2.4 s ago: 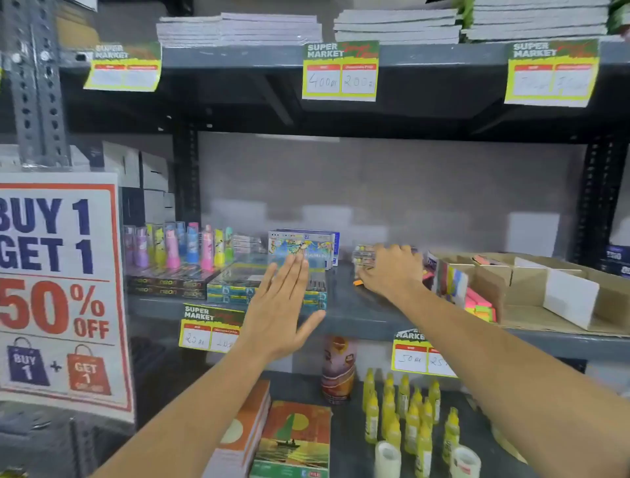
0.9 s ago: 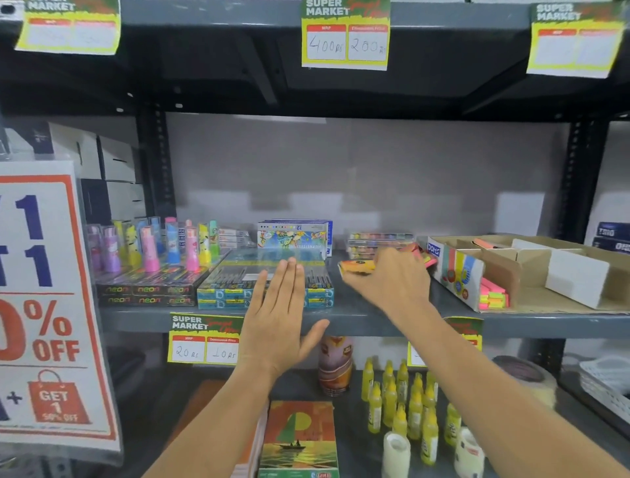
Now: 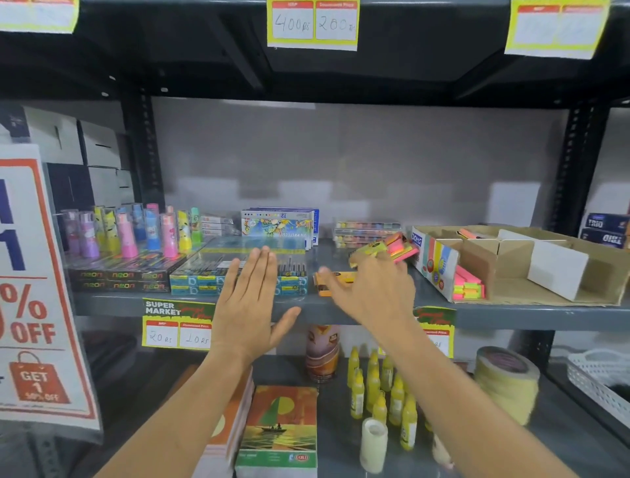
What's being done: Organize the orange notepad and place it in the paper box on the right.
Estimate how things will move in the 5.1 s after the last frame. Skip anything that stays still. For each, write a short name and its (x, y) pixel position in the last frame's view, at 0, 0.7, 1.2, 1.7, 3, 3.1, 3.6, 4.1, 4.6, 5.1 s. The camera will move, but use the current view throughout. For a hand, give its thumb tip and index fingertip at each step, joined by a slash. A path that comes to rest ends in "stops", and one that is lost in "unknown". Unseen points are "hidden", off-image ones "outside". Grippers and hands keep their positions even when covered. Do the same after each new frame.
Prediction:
pink notepad stack: (398, 247) (410, 251) (410, 252) (382, 257) (413, 254) (413, 254) (413, 255) (319, 261) (314, 264) (324, 262)
yellow notepad stack: (368, 251) hidden hidden (386, 279) (382, 286) stops
right hand: (324, 266)/(357, 263) (339, 261)/(371, 244) (337, 255)/(364, 248) (371, 277)/(402, 280) (354, 262)/(380, 244) (359, 261)/(380, 244) (349, 247)/(376, 239) (309, 243)/(333, 245) (306, 254)/(334, 257) (327, 269)/(354, 263)

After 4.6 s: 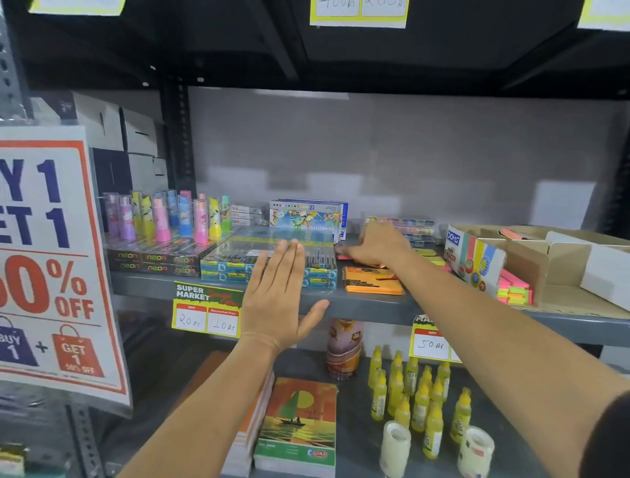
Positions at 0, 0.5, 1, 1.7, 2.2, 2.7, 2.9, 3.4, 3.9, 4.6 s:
orange notepad stack: (372, 281) (372, 281) (372, 281) (358, 284) (368, 277) stops
right hand: (335, 247)/(363, 252) (356, 263)/(384, 259) (357, 256)/(386, 248) (338, 261)/(374, 248) (385, 238)/(413, 233) (390, 258)/(412, 257) (394, 247)/(424, 241) (407, 255)/(438, 252) (396, 260)/(436, 266) (395, 262)/(410, 255)

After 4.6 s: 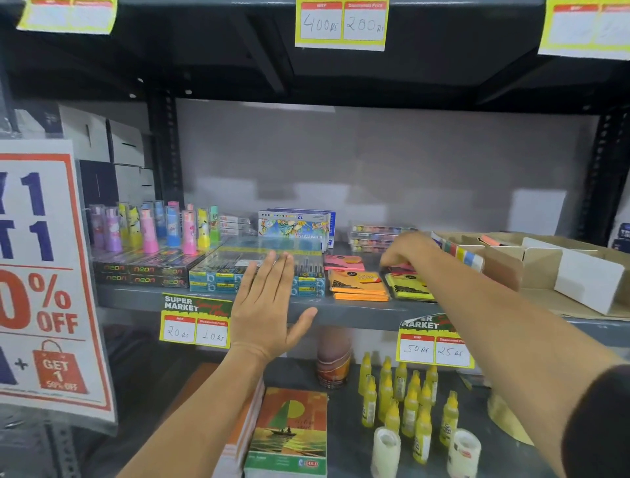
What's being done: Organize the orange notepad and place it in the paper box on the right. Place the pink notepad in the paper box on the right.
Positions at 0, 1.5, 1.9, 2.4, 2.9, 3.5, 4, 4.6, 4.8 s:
pink notepad stack: (344, 262) (343, 265) (340, 266) (347, 269) (357, 255) (370, 235) (441, 218) (549, 253) (554, 278)
right hand: (382, 269)/(396, 262) (314, 253)/(339, 249) (320, 258)/(344, 251) (331, 261)/(352, 256) (326, 255)/(351, 246) (352, 240)/(379, 241) (419, 223)/(439, 223) (530, 258)/(549, 251) (524, 285)/(543, 275)

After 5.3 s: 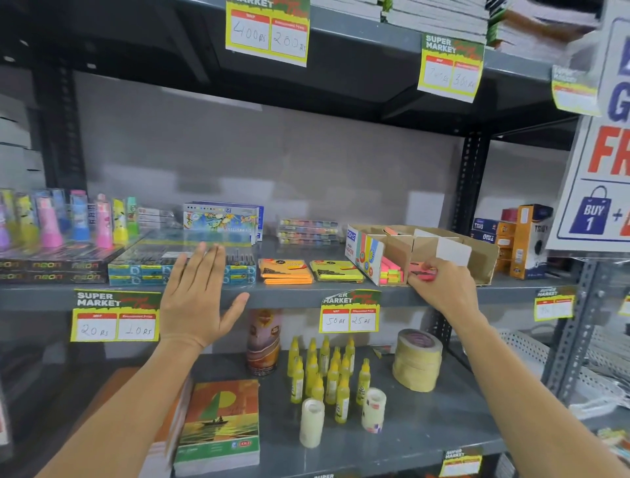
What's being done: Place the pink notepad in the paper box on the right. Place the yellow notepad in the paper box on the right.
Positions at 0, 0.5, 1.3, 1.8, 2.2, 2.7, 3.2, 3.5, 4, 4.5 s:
pink notepad stack: (423, 271) (428, 273) (440, 278) stops
yellow notepad stack: (337, 270) (337, 270) (325, 268) (322, 268) (328, 267) (335, 252) (374, 222) (430, 224) (441, 257) (440, 268)
right hand: (411, 273)/(423, 271) (380, 252)/(391, 253) (312, 265)/(327, 264) (307, 268)/(333, 265) (316, 268)/(334, 265) (320, 262)/(332, 252) (356, 235)/(369, 224) (410, 227)/(422, 222) (415, 258)/(427, 253) (416, 264)/(440, 241)

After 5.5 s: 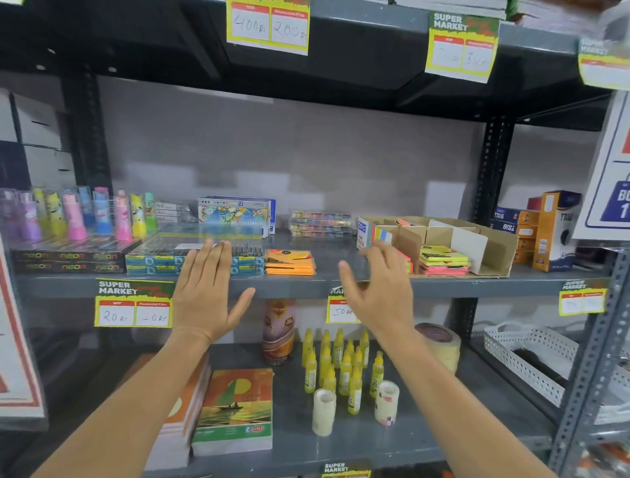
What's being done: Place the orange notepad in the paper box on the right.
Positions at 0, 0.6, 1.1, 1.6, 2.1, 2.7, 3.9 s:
orange notepad stack: (289, 261) (280, 259) (285, 257) (287, 257) (306, 243) (410, 210) (444, 251)
right hand: (343, 261)/(360, 253) (260, 265)/(295, 256) (275, 263)/(296, 254) (279, 263)/(299, 257) (302, 250)/(313, 252) (405, 213)/(417, 207) (419, 275)/(437, 247)

